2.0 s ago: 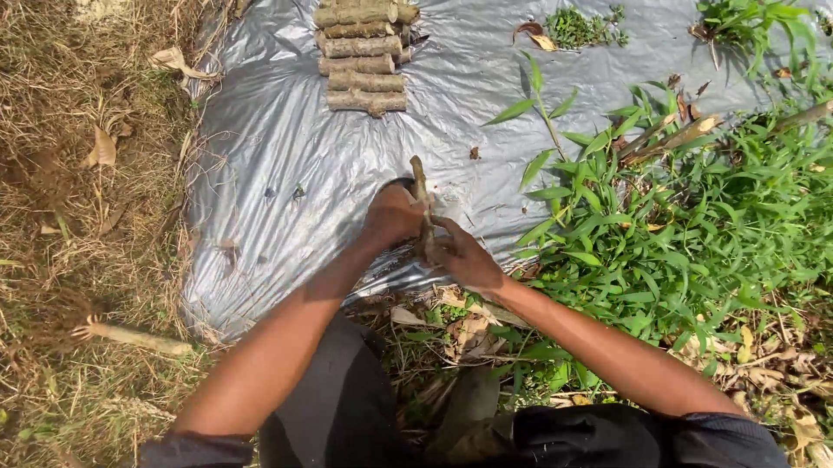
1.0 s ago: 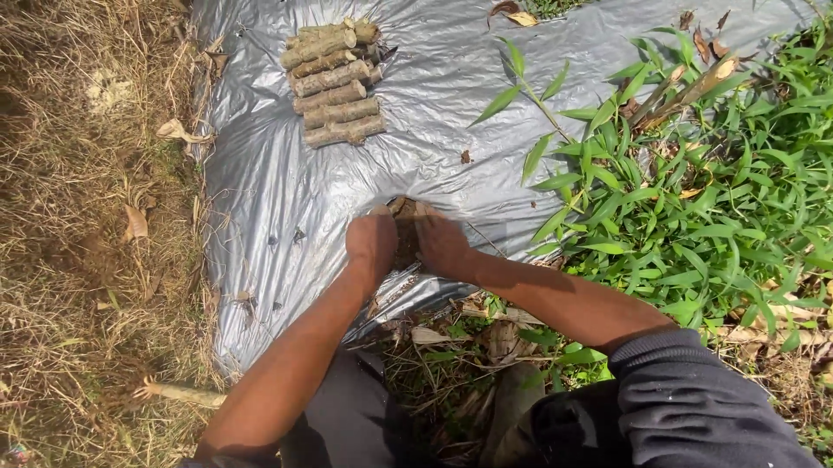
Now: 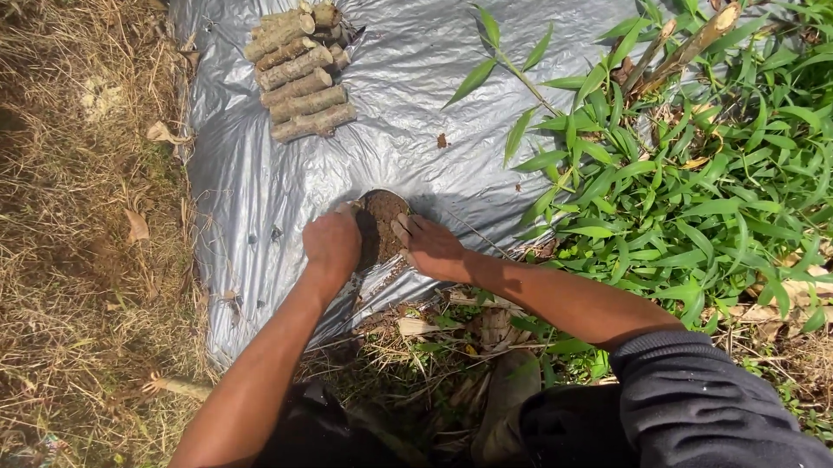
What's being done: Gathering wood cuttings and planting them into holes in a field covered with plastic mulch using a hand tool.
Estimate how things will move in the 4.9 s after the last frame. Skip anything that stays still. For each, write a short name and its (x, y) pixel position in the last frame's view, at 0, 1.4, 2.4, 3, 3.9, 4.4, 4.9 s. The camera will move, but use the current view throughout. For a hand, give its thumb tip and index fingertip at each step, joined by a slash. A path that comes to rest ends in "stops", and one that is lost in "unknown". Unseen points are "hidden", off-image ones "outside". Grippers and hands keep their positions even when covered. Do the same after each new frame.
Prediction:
thin wooden stick cutting: (351, 209) (382, 208) (331, 228) (367, 210) (384, 208) (368, 209) (362, 220)
left hand: (353, 230)/(348, 228) (380, 225)/(376, 227) (333, 239)/(331, 216) (356, 229)/(356, 212) (362, 228)/(366, 223) (355, 240)/(351, 221) (352, 236)/(351, 240)
right hand: (404, 255)/(402, 234) (408, 251)/(397, 230) (375, 228)/(384, 200) (367, 214)/(380, 198) (393, 200)/(408, 197) (377, 209)/(379, 214) (399, 254)/(402, 219)

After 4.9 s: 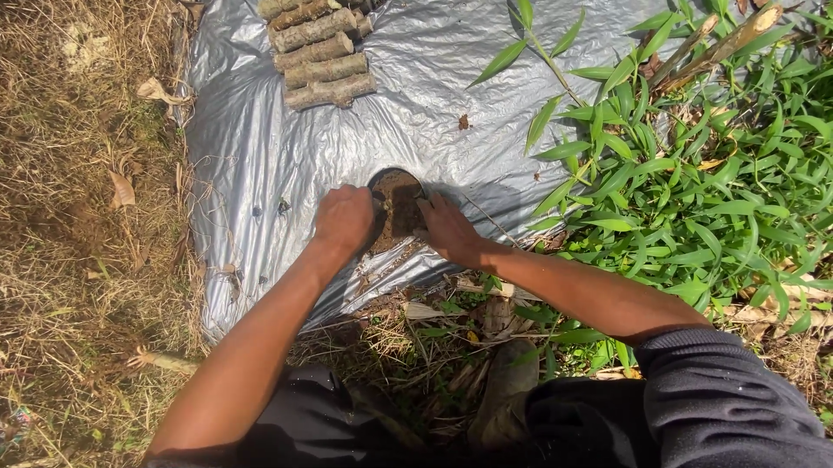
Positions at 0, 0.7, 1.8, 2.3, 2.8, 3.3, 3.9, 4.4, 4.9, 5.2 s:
thin wooden stick cutting: (377, 199) (398, 184) (382, 184) (380, 189) (382, 183) stops
left hand: (365, 215)/(364, 219) (405, 204)/(388, 184) (394, 222)/(378, 188) (391, 235)/(378, 203) (379, 232)/(376, 232) (378, 228)/(374, 225) (379, 218)/(373, 222) (384, 214)/(380, 211) (364, 225)/(364, 220) (368, 226)/(368, 213)
right hand: (411, 236)/(416, 200) (388, 251)/(402, 195) (394, 215)/(396, 179) (397, 224)/(396, 193) (406, 234)/(404, 222) (405, 220)/(403, 210) (414, 207)/(417, 199) (404, 175)/(408, 170) (387, 262)/(374, 253) (400, 219)/(391, 206)

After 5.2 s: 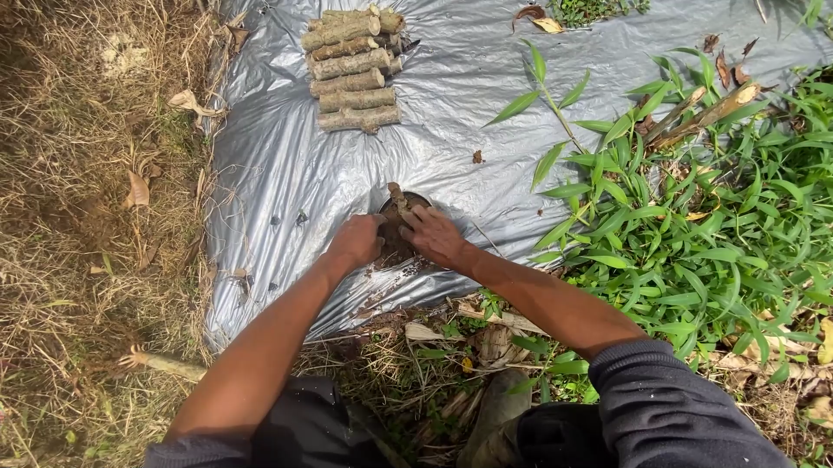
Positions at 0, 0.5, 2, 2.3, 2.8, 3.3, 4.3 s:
thin wooden stick cutting: (398, 200) (398, 200) (399, 208) (404, 210) (405, 216) hidden hidden
left hand: (380, 245)/(380, 233) (399, 250)/(385, 231) (391, 239)/(398, 213) (400, 232)/(406, 216) (386, 237)/(401, 216) (381, 243)/(382, 250) (398, 262)/(391, 253)
right hand: (410, 242)/(402, 229) (436, 254)/(433, 227) (419, 224)/(409, 205) (407, 233)/(409, 201) (405, 227)/(412, 209) (420, 235)/(416, 221) (442, 257)/(440, 239)

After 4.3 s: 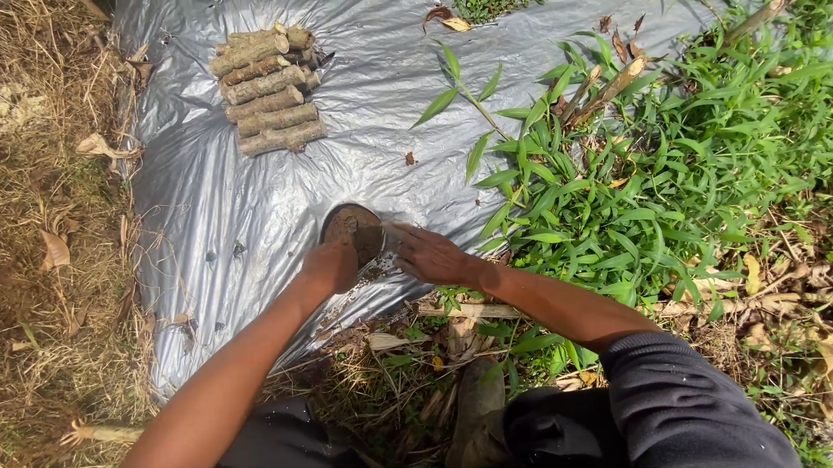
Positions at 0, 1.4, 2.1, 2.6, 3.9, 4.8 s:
thick wood cutting: (282, 138) (293, 151) (342, 152) (305, 124) (566, 100) outside
left hand: (351, 274)/(343, 266) (293, 157)/(282, 152) (356, 170)/(339, 161) (317, 143)/(295, 134) (542, 131)/(529, 119) (681, 34)/(659, 34)
right hand: (390, 261)/(385, 244) (522, 243)/(543, 215) (545, 218)/(554, 216) (563, 171)/(567, 165) (599, 248)/(586, 219) (621, 164)/(621, 164)

